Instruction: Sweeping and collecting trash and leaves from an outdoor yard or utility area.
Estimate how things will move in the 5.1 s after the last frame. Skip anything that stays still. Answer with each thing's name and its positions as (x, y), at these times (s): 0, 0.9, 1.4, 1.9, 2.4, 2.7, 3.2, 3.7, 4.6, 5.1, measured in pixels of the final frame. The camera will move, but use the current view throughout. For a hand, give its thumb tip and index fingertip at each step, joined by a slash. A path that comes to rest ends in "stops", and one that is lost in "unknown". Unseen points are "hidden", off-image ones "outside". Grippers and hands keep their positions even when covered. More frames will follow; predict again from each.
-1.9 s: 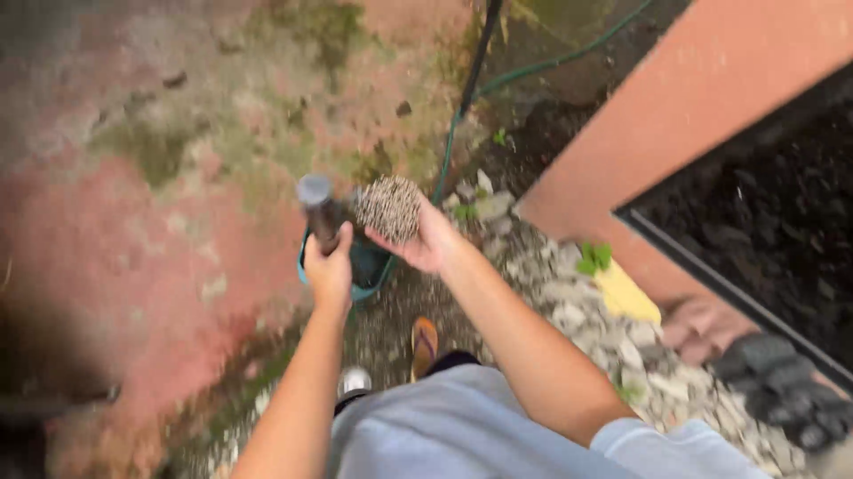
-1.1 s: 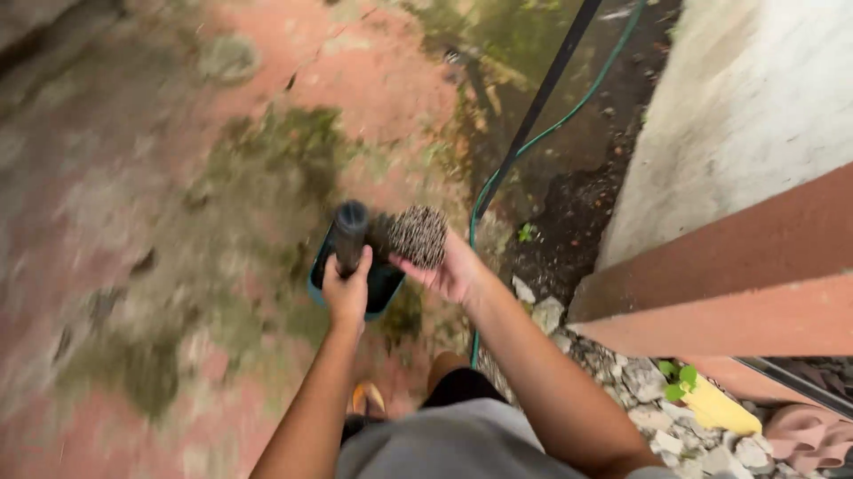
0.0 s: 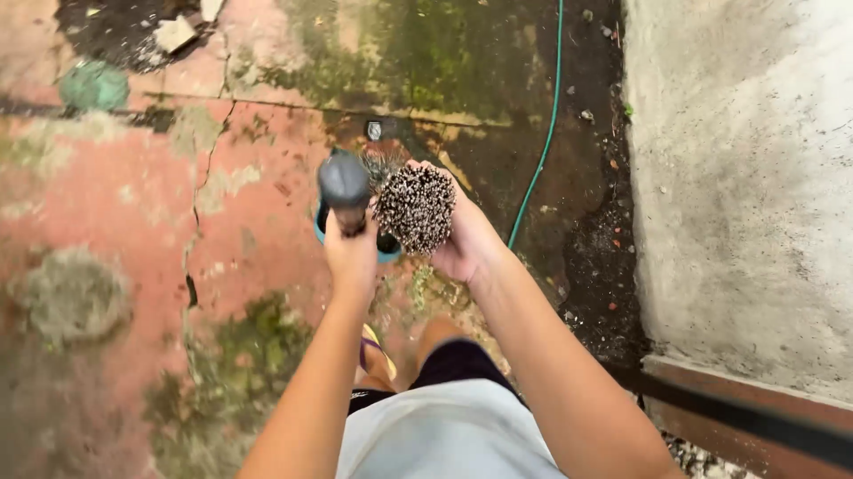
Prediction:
stick broom: (409, 202) outside outside outside outside outside outside outside outside outside
teal dustpan with long black handle: (357, 213) outside outside outside outside outside outside outside outside outside
left hand: (374, 217)/(358, 202) outside outside outside outside outside outside outside outside outside
right hand: (435, 166)/(406, 168) outside outside outside outside outside outside outside outside outside

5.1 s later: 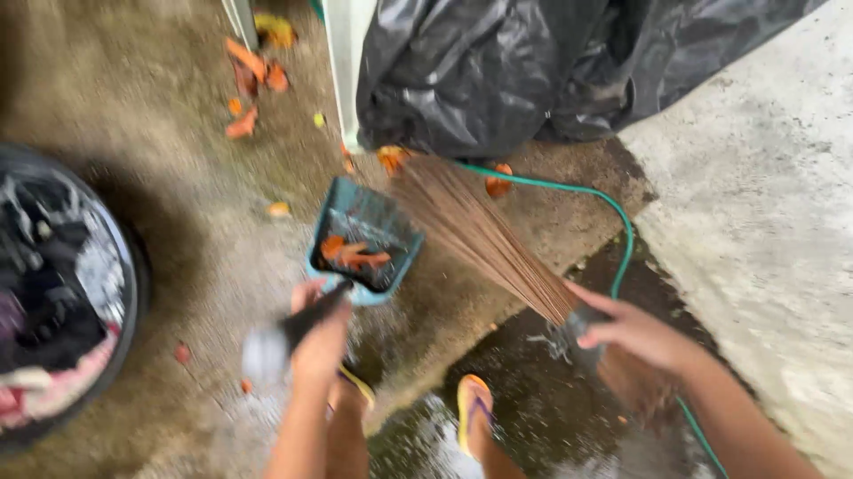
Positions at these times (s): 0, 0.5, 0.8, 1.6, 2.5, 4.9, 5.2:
stick broom: (533, 282) (457, 257) (433, 233) (492, 260) (512, 213) (475, 208) (492, 263)
teal dustpan with long black handle: (363, 239) (361, 244) (361, 244) (361, 244) (385, 232) hidden (362, 242)
large yellow-orange leaf: (392, 158) (392, 158) (392, 158) (392, 158) hidden (376, 183) (352, 233)
left hand: (344, 304)/(323, 285) (499, 231)/(498, 225) (496, 217)/(491, 209) (400, 286)/(383, 265) (344, 267)/(340, 271) unknown
right hand: (578, 344)/(560, 285) (485, 364)/(491, 318) (478, 375)/(475, 341) (568, 363)/(563, 312) (557, 256)/(530, 209) (535, 252)/(511, 205) (590, 306)/(546, 260)

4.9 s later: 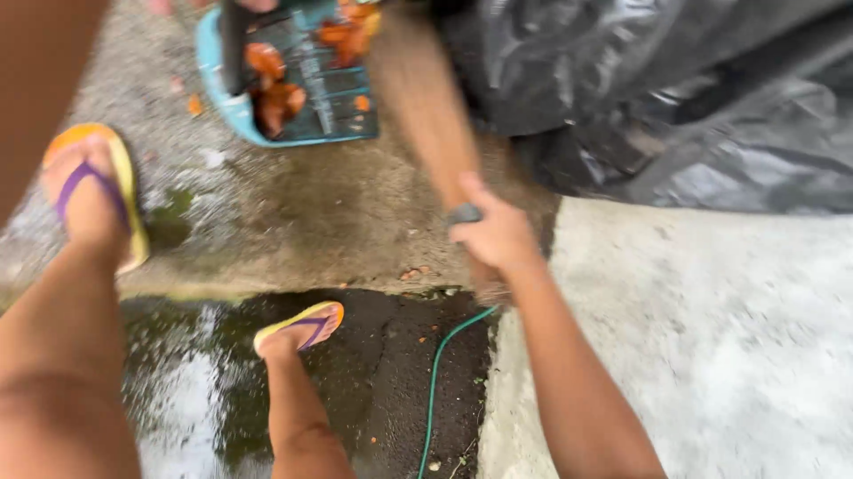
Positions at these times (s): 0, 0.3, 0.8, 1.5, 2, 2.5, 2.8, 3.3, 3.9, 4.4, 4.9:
stick broom: (437, 146) (411, 211) (515, 234) (484, 211) (482, 328) (442, 378) (414, 378) (398, 358) (394, 360) (477, 224) (379, 175)
teal dustpan with long black handle: hidden (281, 72) (332, 104) (362, 98) (367, 103) (358, 147) (346, 166) (343, 169) (333, 167) (310, 129) outside
large yellow-orange leaf: (355, 27) (282, 34) (230, 15) stops
right hand: (455, 236)/(470, 176) (467, 322)/(463, 249) (496, 276)/(532, 241) (483, 262)/(504, 231) (482, 405)/(492, 361) (455, 439)/(419, 434) (434, 431)/(393, 433) (414, 400)/(379, 393) (400, 433)/(371, 400) (484, 247)/(451, 251) (387, 211)/(361, 225)

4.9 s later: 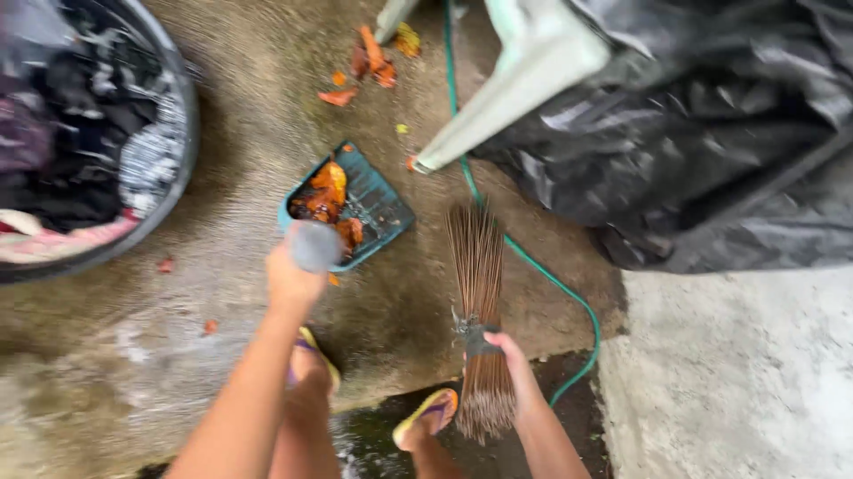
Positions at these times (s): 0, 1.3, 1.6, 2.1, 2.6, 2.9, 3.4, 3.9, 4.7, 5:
stick broom: (480, 313) (469, 95) (477, 84) (479, 93) (433, 84) (433, 120) (410, 74) (451, 75) (468, 72) (433, 82)
teal dustpan with long black handle: (346, 208) (297, 31) (282, 3) (286, 23) (293, 20) (294, 3) (302, 21) stops
left hand: (323, 250)/(315, 232) (263, 102)/(270, 94) (243, 70)/(256, 59) (231, 83)/(245, 85) (233, 85)/(233, 75) (230, 68)/(238, 51) (243, 58)/(259, 56) stops
right hand: (493, 338)/(475, 347) (496, 104)/(471, 123) (492, 100)/(487, 113) (491, 89)/(505, 105) (448, 129)/(464, 97) (422, 142)/(453, 145) (407, 92)/(433, 105) (436, 98)/(470, 88) (459, 115)/(477, 81) (459, 140)/(451, 93)

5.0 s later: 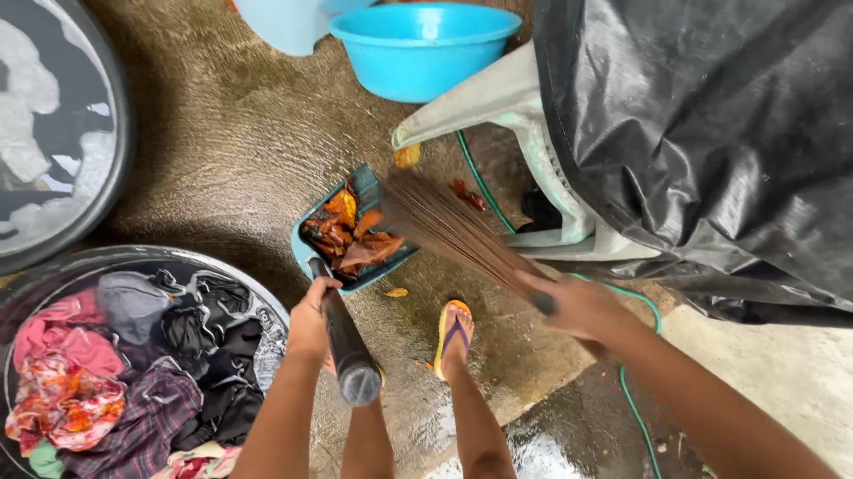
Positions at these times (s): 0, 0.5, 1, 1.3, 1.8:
stick broom: (496, 262) (487, 252) (461, 224) (482, 275) (452, 276)
left hand: (329, 297)/(338, 288) (328, 303)/(338, 289) (330, 295)/(334, 287) (331, 307)/(333, 294) (325, 295)/(319, 284)
right hand: (541, 325)/(516, 270) (544, 312)/(512, 270) (491, 292)/(470, 241) (540, 352)/(520, 293) (495, 363)/(481, 303)

